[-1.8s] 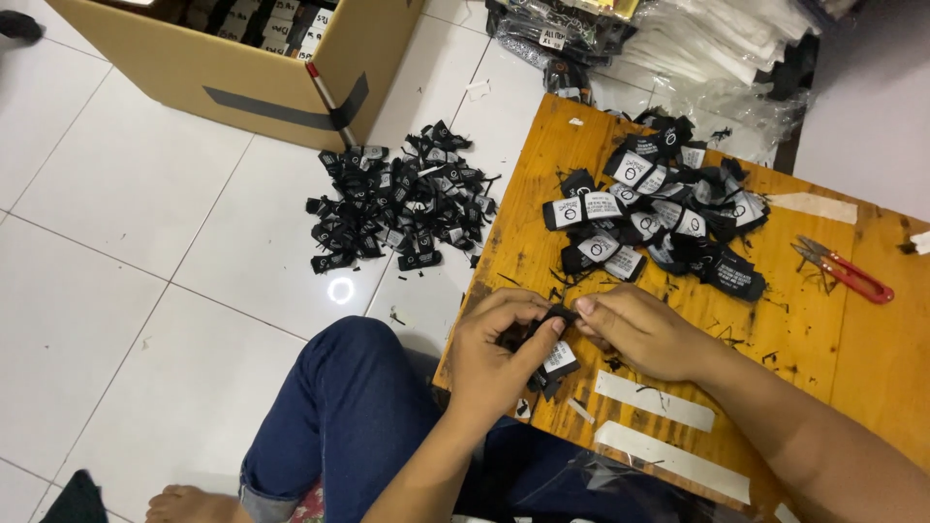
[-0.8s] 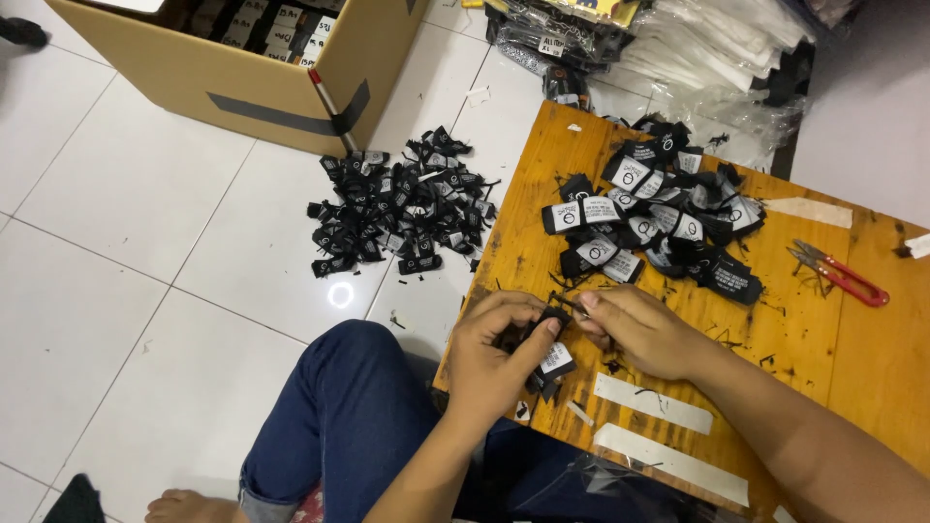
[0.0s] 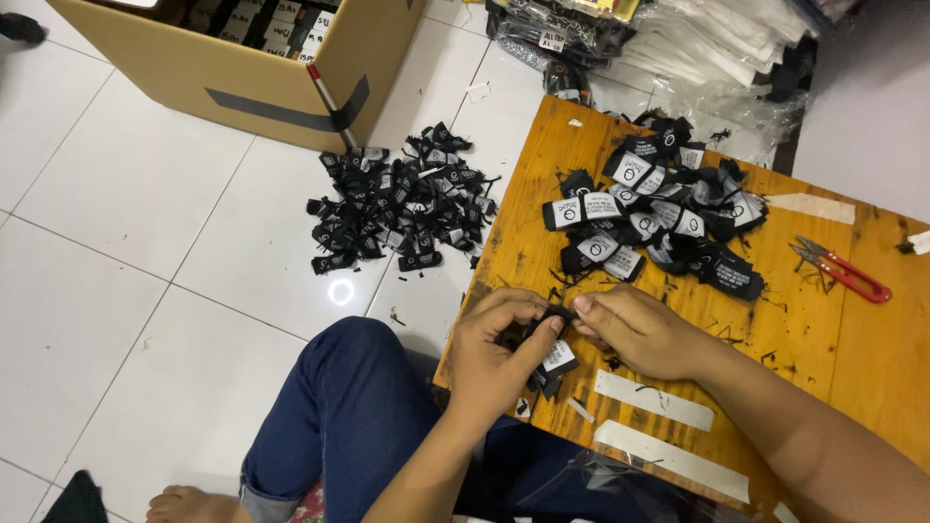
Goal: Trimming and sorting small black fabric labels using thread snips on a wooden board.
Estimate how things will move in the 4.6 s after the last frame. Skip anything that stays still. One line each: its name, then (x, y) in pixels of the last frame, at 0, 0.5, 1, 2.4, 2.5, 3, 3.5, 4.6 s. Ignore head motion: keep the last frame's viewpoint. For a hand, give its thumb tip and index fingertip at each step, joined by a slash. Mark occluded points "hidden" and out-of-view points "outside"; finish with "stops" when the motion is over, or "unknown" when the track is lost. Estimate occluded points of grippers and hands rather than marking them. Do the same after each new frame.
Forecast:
black and white fabric label bundle: (555, 349) (556, 349) (557, 349) (563, 327) (563, 327) (567, 326) (568, 335) (575, 342)
black thread snips: (580, 315) (581, 315) (582, 315) (622, 286) (621, 288) (626, 288) (632, 275) (619, 294)
left hand: (559, 321)/(547, 321) (559, 321)/(547, 322) (559, 321)/(547, 322) (556, 322)/(536, 284) (558, 324)/(537, 291) (563, 325)/(541, 317) (560, 329)/(549, 315) (564, 333)/(557, 321)
right hand: (581, 291)/(612, 345) (580, 293)/(612, 344) (581, 292)/(613, 345) (571, 318)/(581, 297) (574, 314)/(581, 302) (581, 307)/(578, 302) (597, 286)/(581, 286) (575, 313)/(572, 309)

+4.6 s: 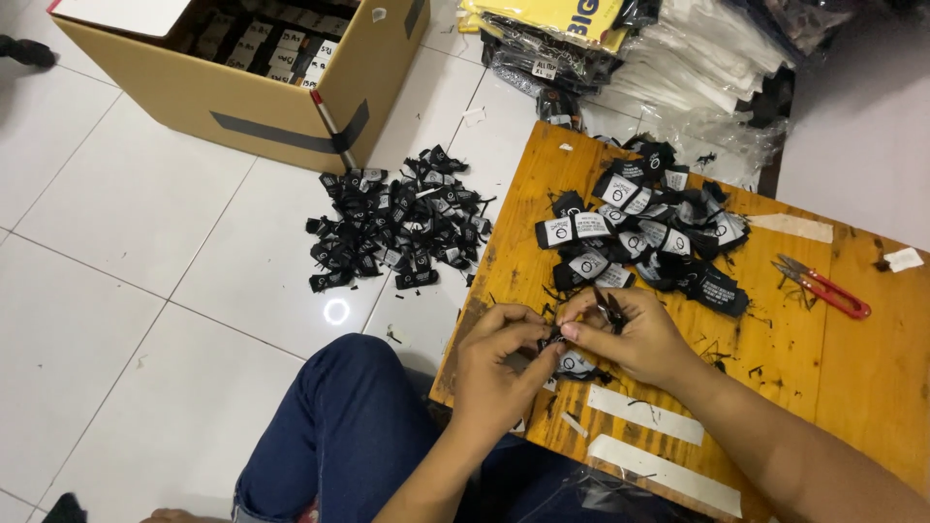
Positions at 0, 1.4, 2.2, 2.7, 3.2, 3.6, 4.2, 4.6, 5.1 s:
black and white fabric label bundle: (570, 359) (544, 359) (544, 373) (546, 374) (546, 374) (546, 374) (548, 372) (551, 367) (542, 376)
black thread snips: (612, 312) (606, 300) (574, 334) (571, 335) (571, 336) (572, 337) (574, 331) (596, 313) (568, 332)
left hand: (560, 350)/(552, 338) (541, 337)/(539, 332) (543, 342)/(542, 336) stops
right hand: (570, 331)/(567, 327) (610, 277)/(583, 307) (574, 310)/(604, 362) (571, 312)/(608, 364) (572, 315)/(609, 366) (571, 316)/(611, 363) (575, 306)/(605, 359) (561, 330)/(562, 335) (568, 312)/(596, 364)

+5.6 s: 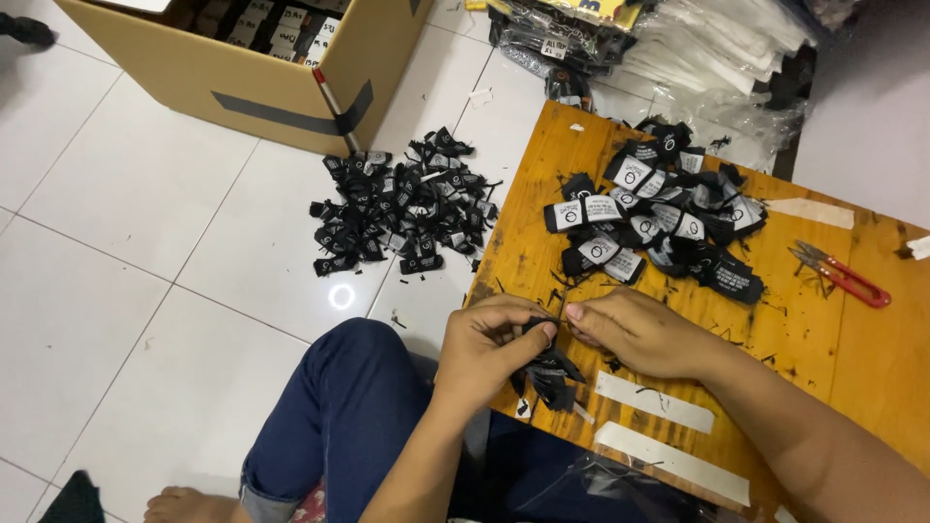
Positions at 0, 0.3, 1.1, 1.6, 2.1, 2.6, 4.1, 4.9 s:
black and white fabric label bundle: (549, 366) (552, 367) (553, 369) (553, 370) (554, 372) (556, 370) (563, 335) (576, 348)
black thread snips: (573, 324) (574, 325) (575, 326) (576, 327) (577, 328) (578, 328) (619, 303) (620, 301)
left hand: (550, 335)/(548, 324) (552, 334)/(548, 326) (552, 335)/(547, 327) (553, 335)/(546, 328) (554, 337)/(548, 329) (556, 338)/(550, 329) (579, 349)/(551, 306) (567, 338)/(539, 274)
right hand: (572, 307)/(609, 350) (573, 306)/(613, 352) (573, 305)/(615, 353) (575, 306)/(615, 353) (578, 309)/(619, 353) (576, 310)/(620, 354) (571, 328)/(569, 313) (571, 336)/(577, 317)

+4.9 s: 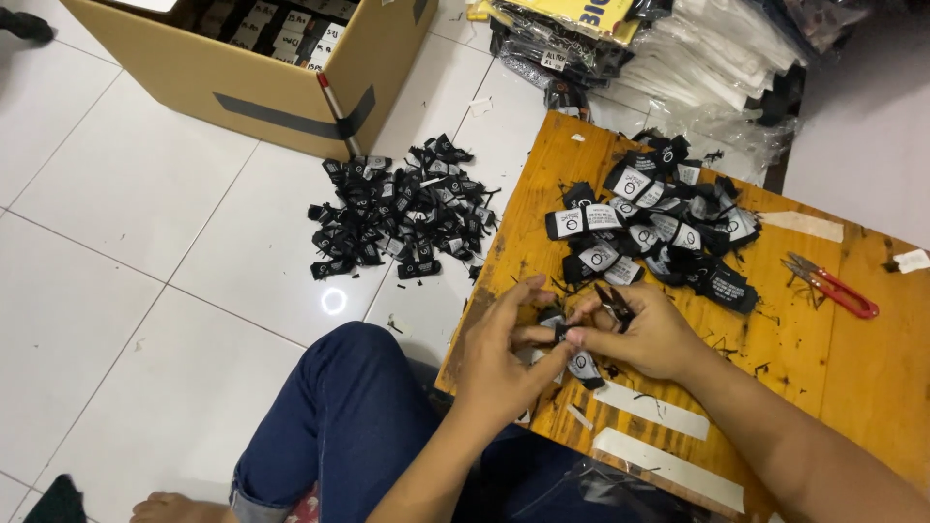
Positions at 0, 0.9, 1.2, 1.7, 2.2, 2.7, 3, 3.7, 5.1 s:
black and white fabric label bundle: (574, 353) (560, 349) (571, 351) (567, 363) (536, 355) (539, 341) stops
black thread snips: (618, 308) (607, 309) (621, 298) (644, 276) (583, 309) (575, 324) stops
left hand: (566, 344)/(539, 280) (571, 346)/(538, 275) (578, 354)/(559, 298) (575, 349)/(563, 339) (548, 326)/(544, 320) (542, 318)/(537, 313) (543, 320)/(540, 316) stops
right hand: (569, 342)/(575, 323) (564, 346)/(568, 326) (578, 322)/(573, 316) (605, 288)/(597, 295) (593, 290)/(587, 342) (581, 296)/(596, 356) (576, 296)/(602, 358) (577, 296)/(606, 356) (577, 298)/(610, 357)

